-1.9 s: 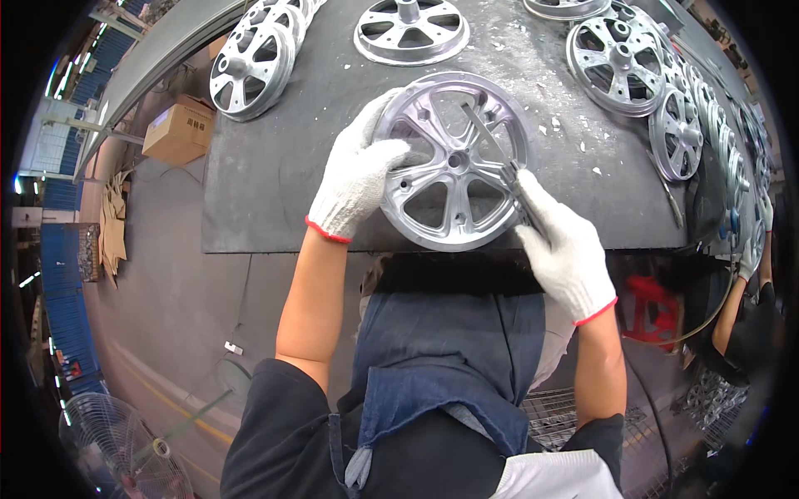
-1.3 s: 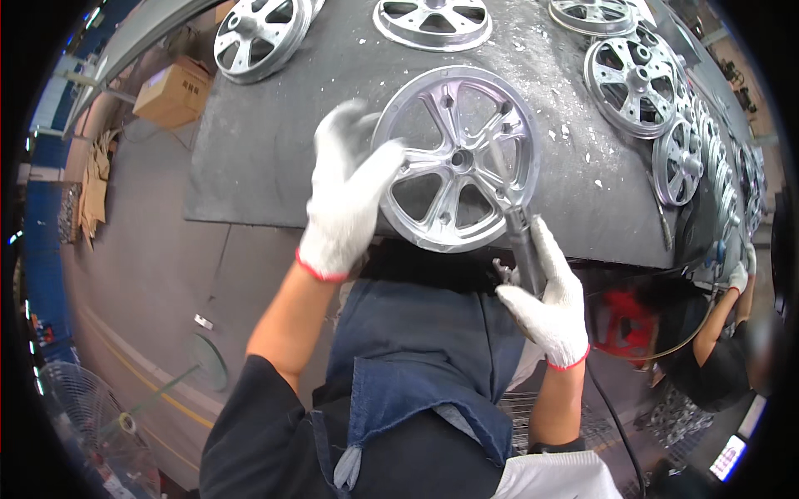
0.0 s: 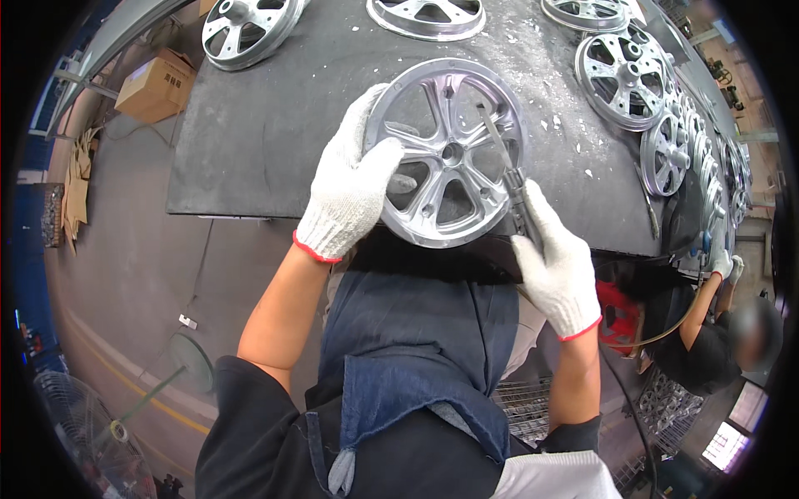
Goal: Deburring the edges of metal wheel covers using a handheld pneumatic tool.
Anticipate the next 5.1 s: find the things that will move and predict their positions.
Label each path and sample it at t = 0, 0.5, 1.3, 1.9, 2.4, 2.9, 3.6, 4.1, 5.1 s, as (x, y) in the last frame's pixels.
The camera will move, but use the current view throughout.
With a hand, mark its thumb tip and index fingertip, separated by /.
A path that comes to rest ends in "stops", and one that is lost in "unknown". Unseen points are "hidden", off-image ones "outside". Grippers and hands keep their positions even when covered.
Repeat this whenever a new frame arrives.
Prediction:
silver five-spoke metal wheel cover: (449, 153) (452, 158) (450, 143) (457, 137) (443, 152) (444, 151) (438, 160) (435, 157) (426, 161)
pneumatic filing tool: (519, 202) (506, 247) (516, 200) (527, 231) (516, 212) (498, 240) (494, 228) (544, 206) (562, 184)
left hand: (397, 144)/(391, 97) (431, 240)/(361, 179) (387, 151)/(366, 98) (411, 129)/(366, 88) (382, 188)/(358, 120) (431, 242)/(362, 176) (380, 188)/(358, 125) (433, 233)/(384, 170) (356, 180)/(357, 142)
right hand: (519, 239)/(529, 185) (488, 299)/(519, 222) (516, 239)/(526, 182) (502, 277)/(537, 210) (515, 250)/(524, 197) (475, 293)/(504, 213) (489, 263)/(502, 205) (520, 249)/(547, 192) (544, 200)/(564, 177)

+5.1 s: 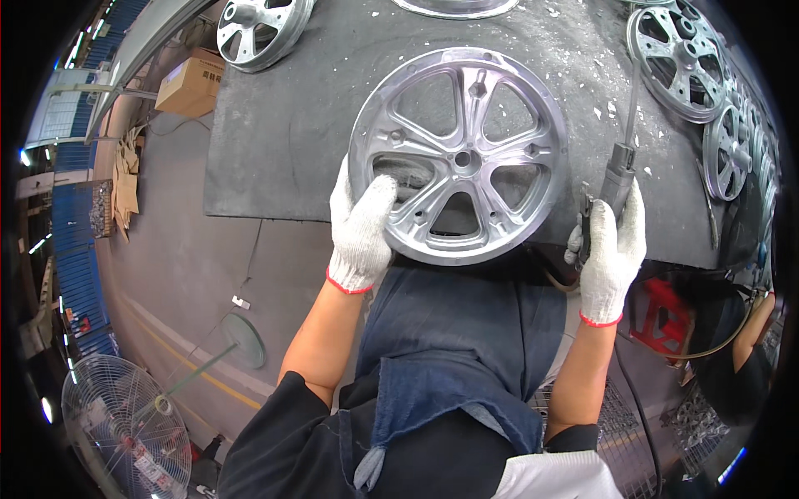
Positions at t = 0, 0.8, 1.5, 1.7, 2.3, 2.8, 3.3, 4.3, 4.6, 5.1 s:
silver five-spoke metal wheel cover: (461, 158) (472, 155) (453, 146) (452, 155) (442, 146) (417, 142) (371, 149) (467, 157) (455, 110) (458, 132)
pneumatic filing tool: (615, 185) (607, 175) (622, 176) (644, 153) (652, 169) (652, 169) (652, 169) hidden hidden hidden
left hand: (384, 183)/(384, 140) (397, 155)/(415, 150) (437, 234)/(419, 206) (439, 245)/(427, 212) (429, 226)/(420, 195) (383, 193)/(382, 190) (347, 171)/(347, 162) (435, 168)/(409, 148) (472, 170)/(453, 133) (464, 169)/(440, 132)
right hand: (595, 203)/(618, 174) (594, 190)/(608, 163) (594, 204)/(628, 162) (622, 191)/(644, 143) (546, 356)/(549, 322) (731, 305)/(737, 297) (745, 257)/(745, 256) (673, 177)/(686, 136) (601, 132)/(600, 82) (620, 195)/(627, 135)

